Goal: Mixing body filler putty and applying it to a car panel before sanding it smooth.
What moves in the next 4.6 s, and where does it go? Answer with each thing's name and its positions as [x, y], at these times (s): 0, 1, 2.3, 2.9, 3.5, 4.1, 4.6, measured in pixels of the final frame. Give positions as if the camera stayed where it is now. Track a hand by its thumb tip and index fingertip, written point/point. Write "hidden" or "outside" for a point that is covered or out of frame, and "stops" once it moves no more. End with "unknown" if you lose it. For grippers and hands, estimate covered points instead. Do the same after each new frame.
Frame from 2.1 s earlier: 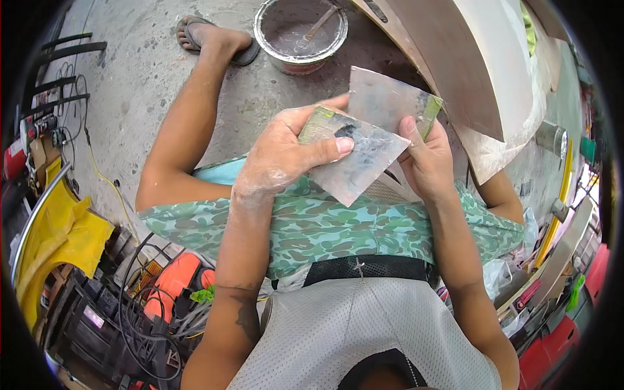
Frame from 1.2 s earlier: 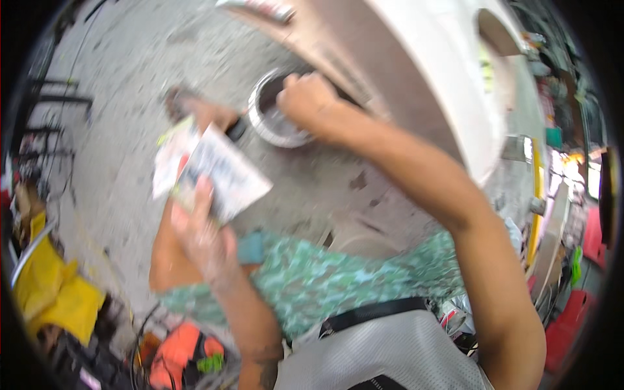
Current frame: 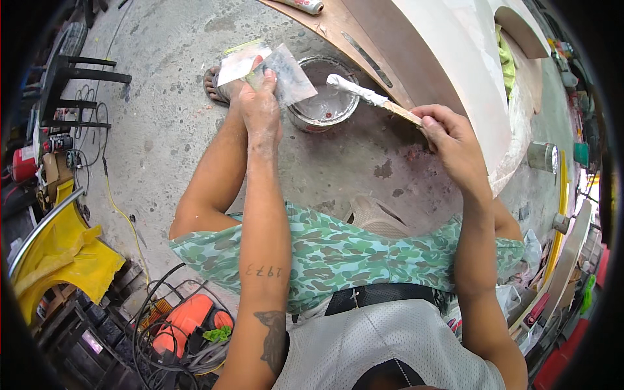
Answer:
metal putty scraper with dark stain: [283, 76] [284, 82] [342, 131] [350, 131] [316, 99] [306, 102] [311, 107]
metal putty scraper with green edge: [241, 63] [247, 67] [349, 82] [523, 186] [475, 188] stops
wooden stirring stick: [375, 99] [351, 88] hidden [309, 85] stops
thin dark metal blade: [368, 59] [368, 59] hidden hidden [484, 177] [470, 198] [404, 206]
left hand: [271, 71]/[263, 55] [271, 80]/[263, 64] [321, 120]/[323, 110] [293, 116]/[299, 104] [265, 85]/[268, 78] [263, 93]/[266, 87] [293, 94]/[280, 83]
right hand: [425, 120]/[415, 120] [394, 109]/[385, 96] [388, 126]/[374, 119] [496, 203]/[492, 191] [473, 189]/[471, 197] [483, 189]/[485, 190] [408, 215]/[416, 215]

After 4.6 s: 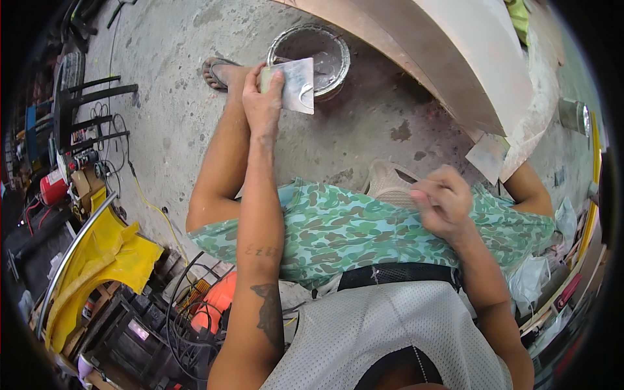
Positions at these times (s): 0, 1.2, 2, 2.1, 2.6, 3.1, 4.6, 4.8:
metal putty scraper with dark stain: [291, 85] [309, 85] stops
white and red hardener tube: hidden outside [330, 160] [350, 159] [383, 161] [409, 177] [335, 74] [295, 11]
thin dark metal blade: [409, 179] [396, 145] [445, 193] [459, 202] [466, 196] [451, 194] [437, 150] [421, 144]
left hand: [282, 72]/[268, 63] outside [288, 153]/[310, 134] [300, 150]/[326, 132] [319, 150]/[357, 128] [341, 158]/[382, 156] [325, 100]/[330, 58] [292, 26]/outside
right hand: [414, 190]/[424, 190] [398, 169]/[390, 160] [445, 197]/[439, 180] [457, 205]/[457, 187] [461, 209]/[458, 189] [437, 201]/[431, 187] [441, 166]/[434, 154] [429, 161]/[422, 151]

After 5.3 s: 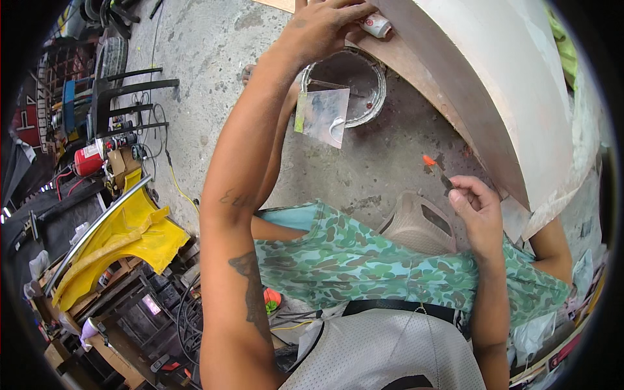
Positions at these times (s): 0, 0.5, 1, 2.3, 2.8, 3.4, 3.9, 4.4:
metal putty scraper with dark stain: [324, 116] [324, 116] [324, 116] [324, 116] [324, 116] [323, 127] [418, 202] [389, 179]
white and red hardener tube: [369, 21] [380, 90] [393, 188] [367, 81] [353, 16] [345, 16] stops
thin dark metal blade: [442, 175] [469, 177] [458, 212] [468, 210] [455, 200] [456, 199] [450, 227] [436, 205]
left hand: [360, 30]/[376, 6] [362, 101]/[383, 71] [362, 185]/[404, 161] [357, 94]/[370, 68] [336, 34]/[341, 2] [305, 133]/[315, 120] [386, 197]/[391, 170] [365, 174]/[368, 149]
right hand: [452, 195]/[450, 183] [481, 206]/[479, 184] [474, 233]/[469, 216] [476, 228]/[472, 213] [464, 215]/[460, 201] [467, 212]/[456, 198] [458, 233]/[460, 224] [453, 216]/[445, 205]

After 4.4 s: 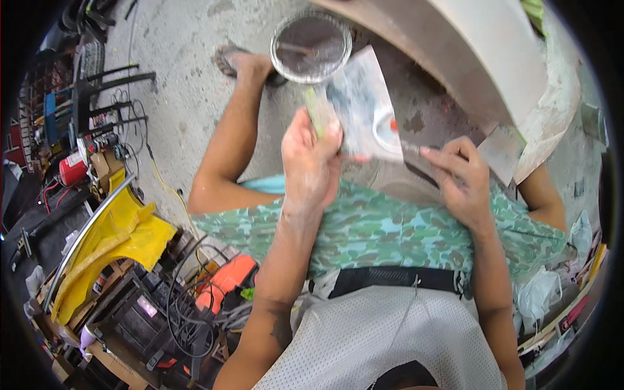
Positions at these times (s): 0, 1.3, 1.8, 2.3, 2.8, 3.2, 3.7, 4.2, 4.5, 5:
metal putty scraper with dark stain: [357, 107] [275, 104] [290, 98] [300, 95] [320, 93] [342, 112] [506, 186] [477, 228] [437, 187] [361, 80]
metal putty scraper with green edge: [501, 152] [501, 152] [501, 152] [501, 152] [501, 152] [496, 143] [462, 185] [467, 204] [517, 185] [478, 198]
thin dark metal blade: [417, 151] [399, 90] [367, 10] [383, 27] stops
left hand: [336, 118]/[337, 97] [293, 120]/[296, 102] [304, 120]/[306, 106] [307, 120]/[308, 103] [305, 113]/[301, 94] [306, 125]/[304, 105] [385, 176]/[357, 122] [407, 230]/[422, 222] [369, 189]/[382, 163] [343, 102]/[352, 78]
right hand: [438, 163]/[427, 150] [408, 118]/[405, 100] [395, 43]/[368, 17] [404, 82]/[373, 48] [469, 176]/[467, 157] [499, 146]/[516, 126] [476, 187]/[456, 168] [472, 193]/[435, 167] [525, 194]/[491, 133] [447, 225]/[488, 229]

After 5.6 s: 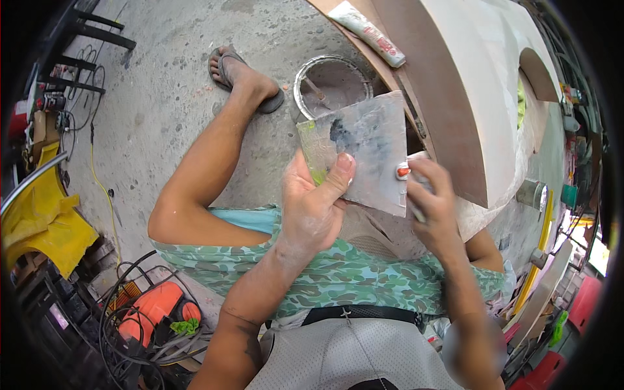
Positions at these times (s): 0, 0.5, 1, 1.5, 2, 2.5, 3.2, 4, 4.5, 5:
metal putty scraper with dark stain: [357, 151] [351, 150] [351, 145] [353, 145] [344, 131] [331, 133] [336, 140] [324, 136] stops
metal putty scraper with green edge: [417, 180] [441, 140] [429, 189] [419, 159] [397, 192] [399, 175] [401, 159] [400, 161] [389, 171] [394, 201]
left hand: [344, 156]/[341, 133] [343, 151]/[335, 127] [336, 152]/[333, 131] [348, 156]/[331, 133] [337, 140]/[332, 121] [331, 140]/[317, 123] [337, 141]/[325, 126] [323, 137]/[309, 121] [322, 133]/[314, 119] [328, 137]/[314, 120]
right hand: [418, 203]/[407, 176] [447, 197]/[424, 167] [410, 202]/[417, 182] [423, 189]/[407, 156] [381, 213]/[383, 207] [395, 206]/[379, 185] [412, 185]/[396, 155] [404, 192]/[384, 167] [384, 192]/[383, 167] [386, 223]/[380, 203]

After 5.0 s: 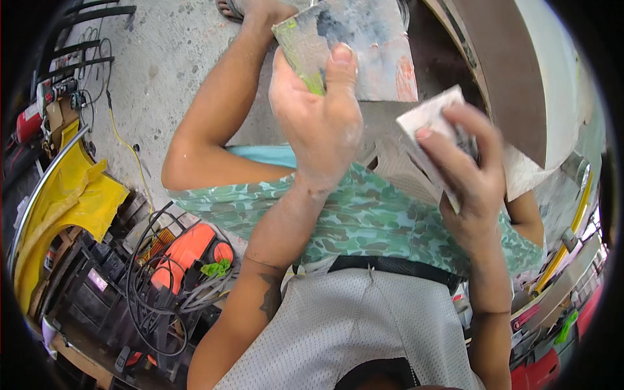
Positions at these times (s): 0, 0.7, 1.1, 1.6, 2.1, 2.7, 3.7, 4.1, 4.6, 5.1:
metal putty scraper with dark stain: [347, 49] [350, 48] [357, 54] [333, 40] [350, 50] [344, 52] [346, 50] [340, 49] [348, 52] [337, 43]
metal putty scraper with green edge: [436, 136] [450, 130] [458, 85] [417, 144] [436, 82] [446, 130] [435, 98] [460, 95] [422, 108] [415, 153]
left hand: [347, 51]/[329, 35] [344, 50]/[328, 36] [351, 54]/[340, 40] [323, 45]/[311, 28] [336, 49]/[328, 30] [333, 47]/[327, 32] [332, 46]/[324, 31] [327, 50]/[315, 31] [337, 48]/[332, 34] [329, 45]/[322, 33]
right hand: [425, 163]/[418, 137] [430, 154]/[430, 130] [471, 120]/[449, 63] [417, 176]/[402, 147] [440, 104]/[427, 80] [434, 156]/[421, 134] [432, 125]/[421, 91] [453, 128]/[433, 97] [416, 137]/[414, 108] [422, 176]/[401, 151]

